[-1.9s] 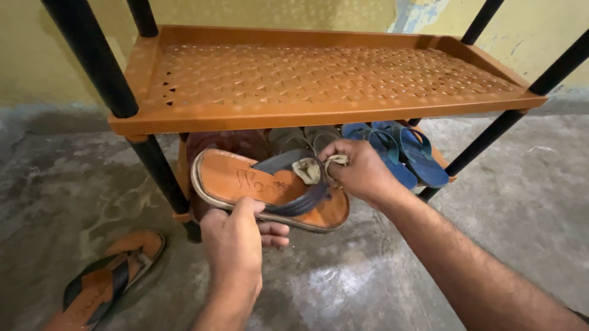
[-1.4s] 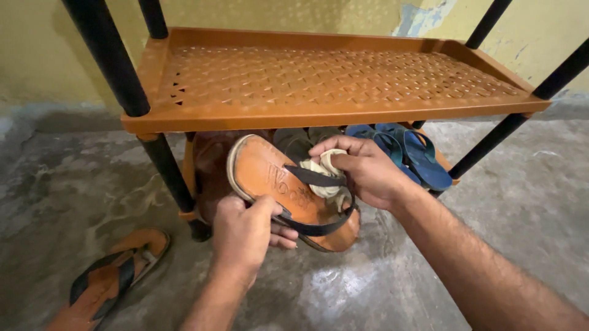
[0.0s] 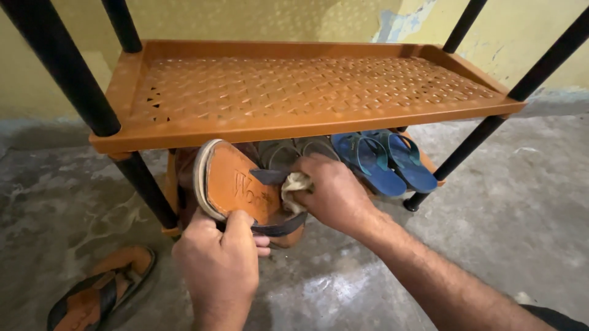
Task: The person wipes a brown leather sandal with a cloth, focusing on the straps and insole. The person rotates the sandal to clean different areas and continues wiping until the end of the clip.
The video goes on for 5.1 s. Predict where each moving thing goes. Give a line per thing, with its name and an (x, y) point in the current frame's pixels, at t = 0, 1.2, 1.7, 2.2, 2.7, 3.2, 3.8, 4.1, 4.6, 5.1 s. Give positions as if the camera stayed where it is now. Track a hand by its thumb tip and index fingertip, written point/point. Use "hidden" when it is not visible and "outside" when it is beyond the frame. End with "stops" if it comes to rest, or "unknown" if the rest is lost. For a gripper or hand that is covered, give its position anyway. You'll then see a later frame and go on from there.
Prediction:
brown leather sandal with black straps: (258, 198) (284, 252) (274, 244) (252, 226) (231, 217) (225, 217) (212, 206) (240, 216) (247, 214) (258, 223)
cream cloth rag: (294, 190) (264, 206) (269, 210) (264, 217) (265, 209) (296, 174) (247, 208) (277, 187) (279, 189) (260, 194)
left hand: (242, 208)/(247, 208) (248, 193)/(258, 210) (244, 192)/(238, 204) (248, 206)/(243, 222) (221, 200)/(224, 201) (206, 197)/(225, 194) (223, 197)/(236, 188) (225, 194)/(242, 194) (247, 195)/(256, 191) (285, 225)/(281, 222)
right hand: (293, 193)/(293, 171) (274, 216)/(259, 201) (268, 225)/(254, 192) (277, 227)/(253, 190) (269, 219)/(242, 193) (309, 173)/(317, 150) (260, 217)/(244, 195) (281, 196)/(274, 179) (279, 196)/(269, 177) (271, 194)/(263, 175)

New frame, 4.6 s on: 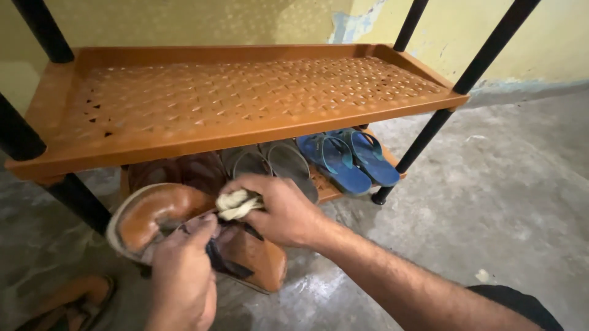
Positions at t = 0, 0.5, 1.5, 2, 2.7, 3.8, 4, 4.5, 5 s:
brown leather sandal with black straps: (207, 234) (220, 242) (236, 257) (194, 222) (178, 233) (176, 237) (176, 220) (178, 226) (174, 238)
cream cloth rag: (237, 204) (216, 213) (205, 230) (242, 195) (257, 209) (258, 214) (226, 224) (227, 242) (215, 243)
left hand: (205, 214)/(214, 208) (249, 240)/(246, 237) (250, 248)/(239, 231) (197, 220)/(200, 221) (170, 221)/(173, 223) (158, 223)/(159, 224) (185, 213)/(185, 211) (175, 221)/(171, 220) (180, 227)/(186, 226)
right hand: (239, 212)/(226, 193) (228, 211)/(217, 192) (220, 227)/(195, 221) (257, 204)/(251, 191) (256, 216)/(259, 201) (259, 223)/(256, 209) (229, 234)/(221, 220) (245, 254)/(233, 236) (231, 257)/(218, 244)

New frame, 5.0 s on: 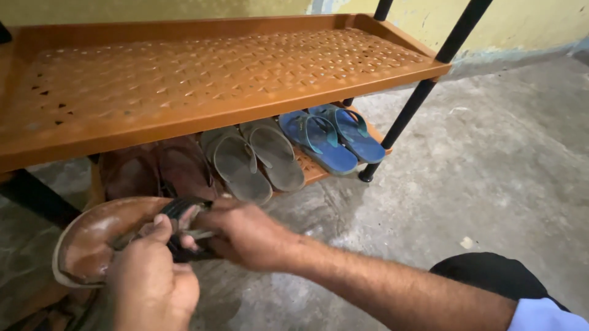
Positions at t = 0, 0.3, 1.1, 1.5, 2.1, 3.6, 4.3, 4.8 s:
brown leather sandal with black straps: (156, 225) (140, 218) (152, 211) (153, 210) (182, 208) (201, 240) (208, 215) (190, 212)
cream cloth rag: (198, 228) (236, 187) (205, 208) (227, 204) (230, 219) (253, 183) (258, 222) (253, 211)
left hand: (161, 214)/(168, 213) (121, 201)/(116, 199) (159, 199)/(168, 197) (155, 195)/(153, 192) (202, 194)/(210, 225) (196, 233)/(179, 229) (184, 228)/(181, 204) (215, 212)/(217, 225)
right hand: (216, 242)/(201, 229) (246, 204)/(239, 190) (225, 230)/(198, 217) (241, 208)/(233, 198) (217, 239)/(215, 208) (254, 175)/(252, 163) (232, 183)/(223, 195) (245, 175)/(236, 179)

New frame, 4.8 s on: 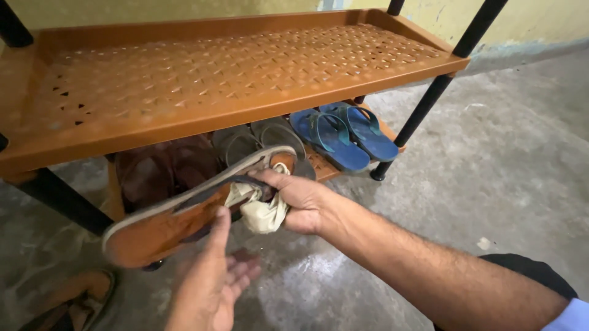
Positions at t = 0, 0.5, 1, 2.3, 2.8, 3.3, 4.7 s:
brown leather sandal with black straps: (198, 210) (185, 217) (160, 218) (178, 225) (177, 222) (175, 217) (163, 216)
cream cloth rag: (261, 208) (256, 225) (258, 221) (240, 228) (229, 222) (226, 204) (252, 195)
left hand: (224, 209)/(225, 222) (211, 210)/(198, 211) (178, 220)/(160, 231) (215, 221)/(192, 217) (211, 220)/(181, 222) (216, 215)/(182, 211) (191, 217)/(174, 214)
right hand: (253, 172)/(244, 176) (235, 197)/(230, 199) (243, 202)/(240, 202) (243, 214)/(231, 207) (224, 236)/(215, 214) (245, 207)/(227, 200) (257, 200)/(254, 191)

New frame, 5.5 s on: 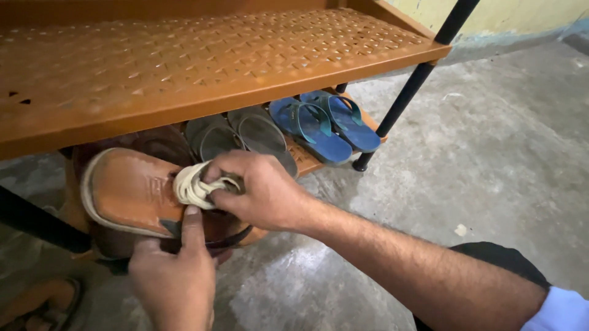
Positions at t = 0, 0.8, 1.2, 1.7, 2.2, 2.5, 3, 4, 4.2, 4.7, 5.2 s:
brown leather sandal with black straps: (170, 200) (164, 210) (190, 219) (179, 210) (183, 209) (186, 219) (173, 203) (214, 222) (203, 225) (160, 205) (163, 216)
cream cloth rag: (200, 187) (179, 224) (181, 196) (209, 218) (202, 209) (187, 197) (195, 202) (199, 171) (190, 181) (185, 200) (203, 216)
left hand: (196, 208)/(189, 215) (212, 232)/(205, 221) (222, 237)/(212, 249) (199, 236)/(185, 251) (209, 231)/(199, 247) (223, 226)/(207, 244) (205, 225)/(203, 235) (232, 237)/(221, 256) (235, 235)/(226, 258) (188, 220)/(188, 219) (197, 226)/(191, 224)
right hand: (216, 195)/(213, 177) (200, 241)/(167, 210) (189, 206)/(165, 172) (224, 227)/(202, 206) (215, 220)/(200, 204) (199, 218)/(185, 194) (196, 218)/(180, 202) (201, 186)/(191, 151) (199, 198)/(189, 175) (202, 213)/(180, 188) (210, 224)/(195, 201)

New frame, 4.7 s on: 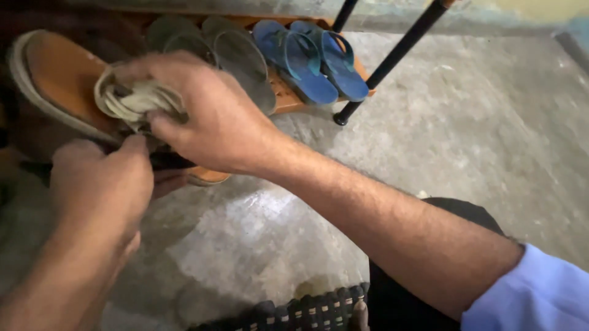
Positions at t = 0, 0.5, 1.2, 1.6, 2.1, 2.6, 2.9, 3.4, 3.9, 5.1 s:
brown leather sandal with black straps: (106, 106) (108, 119) (139, 122) (141, 126) (112, 154) (124, 172) (124, 164) (83, 156) (164, 161) (170, 166)
cream cloth rag: (138, 101) (161, 127) (187, 128) (192, 138) (180, 83) (230, 139) (215, 137) (197, 137) (228, 105) (154, 103)
left hand: (144, 131)/(144, 132) (153, 140)/(147, 137) (177, 159)/(175, 164) (174, 158)/(178, 168) (148, 174)/(142, 166) (148, 194)/(125, 179) (149, 191)/(130, 168) (125, 181)/(127, 170) (186, 176)/(197, 205) (171, 164)/(132, 159)
right hand: (160, 123)/(131, 83) (170, 139)/(151, 103) (192, 143)/(187, 121) (197, 146)/(184, 132) (206, 47)/(205, 39) (218, 120)/(200, 107) (220, 135)/(201, 132) (189, 147)/(188, 149) (193, 143)/(202, 134) (199, 157)/(157, 109)

